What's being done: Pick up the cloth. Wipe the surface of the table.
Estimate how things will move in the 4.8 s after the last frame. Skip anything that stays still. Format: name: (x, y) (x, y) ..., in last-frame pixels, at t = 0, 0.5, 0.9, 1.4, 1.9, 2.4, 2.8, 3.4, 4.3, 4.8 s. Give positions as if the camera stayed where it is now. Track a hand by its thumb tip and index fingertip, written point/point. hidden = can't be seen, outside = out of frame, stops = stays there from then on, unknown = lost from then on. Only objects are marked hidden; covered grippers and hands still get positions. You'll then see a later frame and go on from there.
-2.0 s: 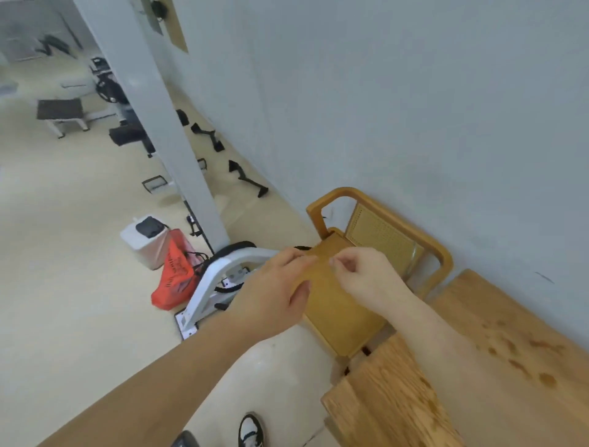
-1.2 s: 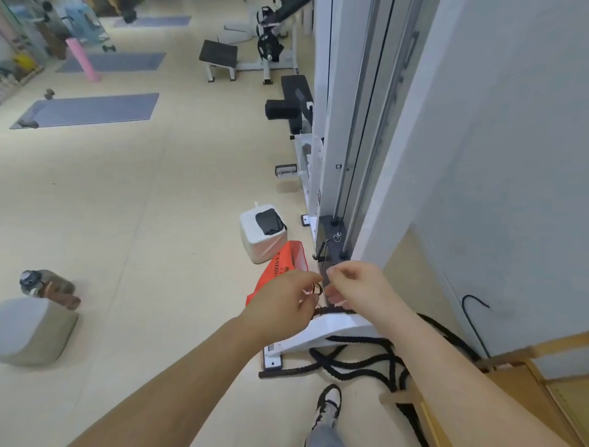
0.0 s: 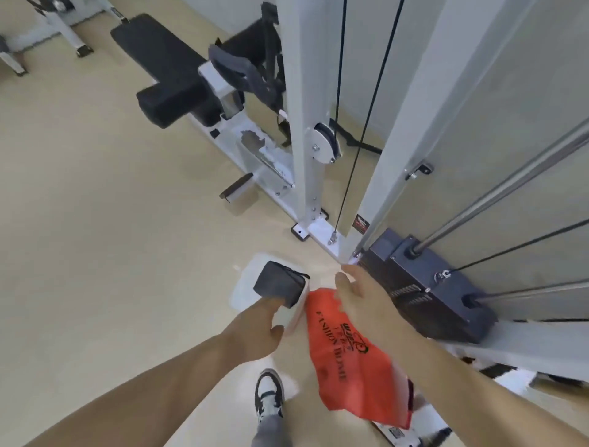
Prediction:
dark gray cloth with green underside: (280, 283) (281, 283) (283, 285) (381, 314) hidden hidden hidden hidden outside outside
left hand: (279, 325)/(284, 301) (261, 286)/(262, 281) (276, 288)/(276, 288) (406, 367)/(413, 366) unknown
right hand: (332, 275)/(334, 268) (299, 281)/(300, 291) (300, 277)/(302, 286) (404, 307)/(388, 323) unknown

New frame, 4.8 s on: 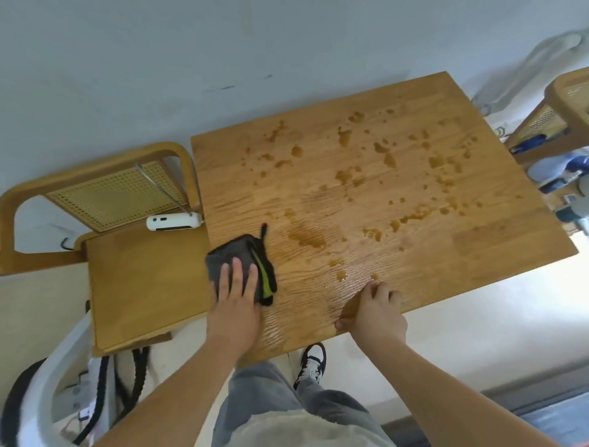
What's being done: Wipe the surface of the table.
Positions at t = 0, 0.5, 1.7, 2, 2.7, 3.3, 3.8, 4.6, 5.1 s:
dark gray cloth with green underside: (240, 270) (252, 269) (349, 255) (342, 260) (334, 299) (260, 272) (262, 226) (301, 254) (273, 293)
left hand: (257, 297)/(244, 262) (272, 299)/(264, 261) (352, 284)/(370, 251) (316, 278)/(347, 262) (320, 328)/(347, 302) (247, 306)/(266, 273) (254, 252)/(269, 224) (281, 280)/(304, 257) (244, 335)/(265, 310)
right hand: (334, 319)/(374, 282) (335, 318)/(373, 282) (374, 312)/(405, 272) (372, 312)/(402, 270) (373, 314)/(404, 268) (328, 300)/(341, 242) (316, 291)/(333, 233) stops

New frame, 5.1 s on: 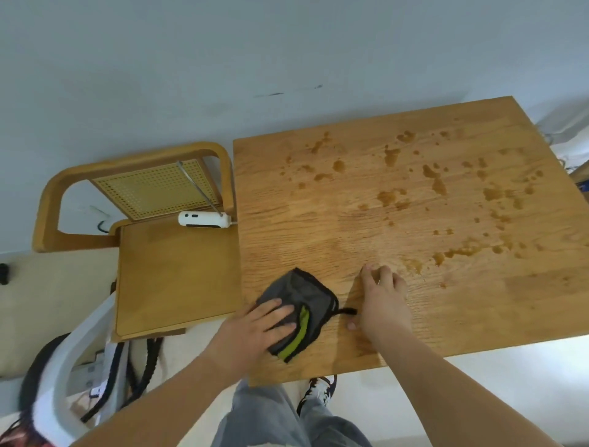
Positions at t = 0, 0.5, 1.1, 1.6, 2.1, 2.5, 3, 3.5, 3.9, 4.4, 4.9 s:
dark gray cloth with green underside: (297, 312) (289, 284) (316, 273) (310, 206) (294, 199) (307, 155) (306, 155) (298, 156) (294, 147) (336, 138) (333, 167)
left hand: (262, 351)/(287, 329) (264, 313)/(291, 289) (254, 283)/(270, 265) (245, 218)/(251, 194) (251, 211)/(254, 167) (252, 210)/(256, 166) (251, 207)/(257, 163) (251, 207)/(256, 163) (252, 208)/(256, 166) (252, 210)/(256, 168) (275, 203)/(273, 161)
right hand: (348, 318)/(371, 259) (346, 321)/(370, 261) (303, 290)/(325, 256) (294, 217)/(320, 197) (273, 212)/(289, 187) (285, 162)/(305, 145) (291, 166)/(304, 143) (290, 167)/(299, 143) (273, 158)/(293, 140) (319, 148)/(339, 135) (322, 178)/(335, 157)

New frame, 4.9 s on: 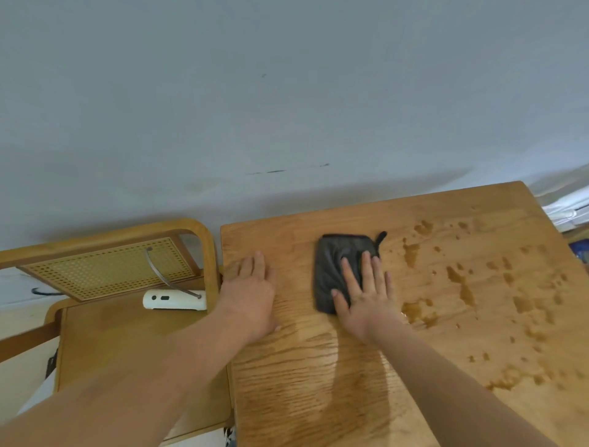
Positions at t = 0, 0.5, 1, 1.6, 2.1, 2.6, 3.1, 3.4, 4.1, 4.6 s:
dark gray cloth with green underside: (348, 273) (366, 239) (335, 279) (381, 365) (393, 415) outside (465, 438) outside outside (502, 409)
left hand: (279, 325)/(273, 261) (288, 339)/(281, 267) (289, 334)/(280, 263) (324, 407)/(327, 346) outside/(343, 409) outside/(345, 413) outside/(341, 411) outside/(339, 409) outside/(368, 405) outside/(434, 418)
right hand: (336, 288)/(349, 257) (347, 253)/(368, 229) (316, 296)/(334, 264) (368, 391)/(375, 344) outside/(384, 394) outside outside/(459, 420) outside/(448, 446) outside (496, 445)/(496, 393)

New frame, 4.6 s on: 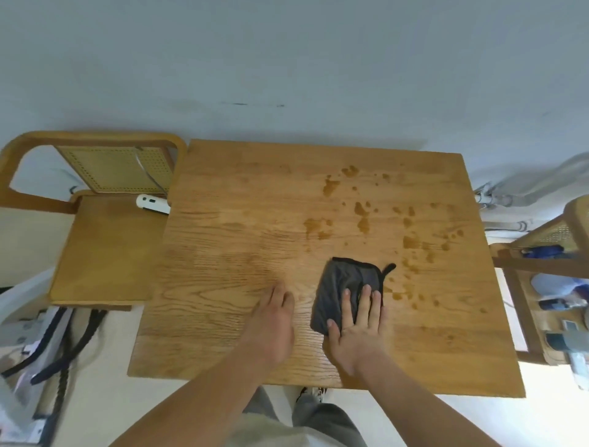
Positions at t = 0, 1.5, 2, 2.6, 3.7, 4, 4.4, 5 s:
dark gray cloth with green underside: (349, 297) (312, 251) (314, 280) (313, 215) (396, 342) (376, 314) (395, 299) (482, 320)
left hand: (287, 324)/(291, 286) (259, 274)/(256, 220) (258, 275)/(257, 221) (259, 278)/(258, 224) (331, 337)/(334, 308) (333, 319)/(337, 291) (341, 305)/(343, 281) (427, 321)/(420, 295)
right hand: (332, 317)/(350, 288) (288, 276)/(293, 241) (290, 308)/(303, 285) (285, 231)/(301, 206) (361, 346)/(384, 321) (356, 328)/(360, 295) (361, 302)/(381, 279) (450, 319)/(467, 298)

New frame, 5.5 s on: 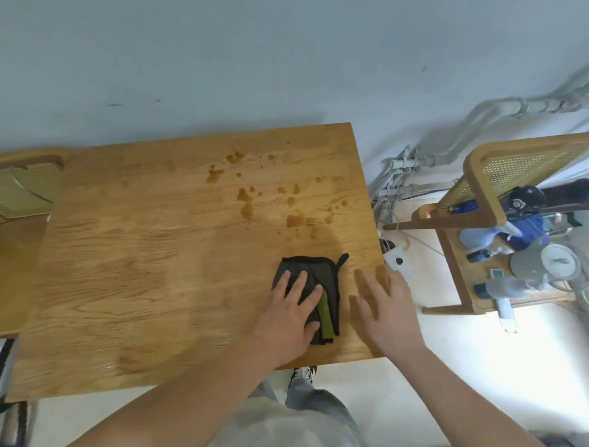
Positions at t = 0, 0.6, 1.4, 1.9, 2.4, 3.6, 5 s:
dark gray cloth with green underside: (308, 298) (328, 301) (344, 265) (383, 317) (235, 299) (309, 244) (322, 192)
left hand: (318, 316)/(319, 279) (354, 339)/(347, 296) (351, 287)/(359, 256) (385, 349)/(404, 317) (253, 313)/(244, 283) (303, 261)/(319, 236) (330, 205)/(336, 189)
right hand: (356, 297)/(365, 271) (375, 362)/(388, 280) (372, 356)/(397, 288) (428, 338)/(415, 351) (334, 316)/(352, 266) (346, 266)/(373, 205) (343, 266)/(374, 209)

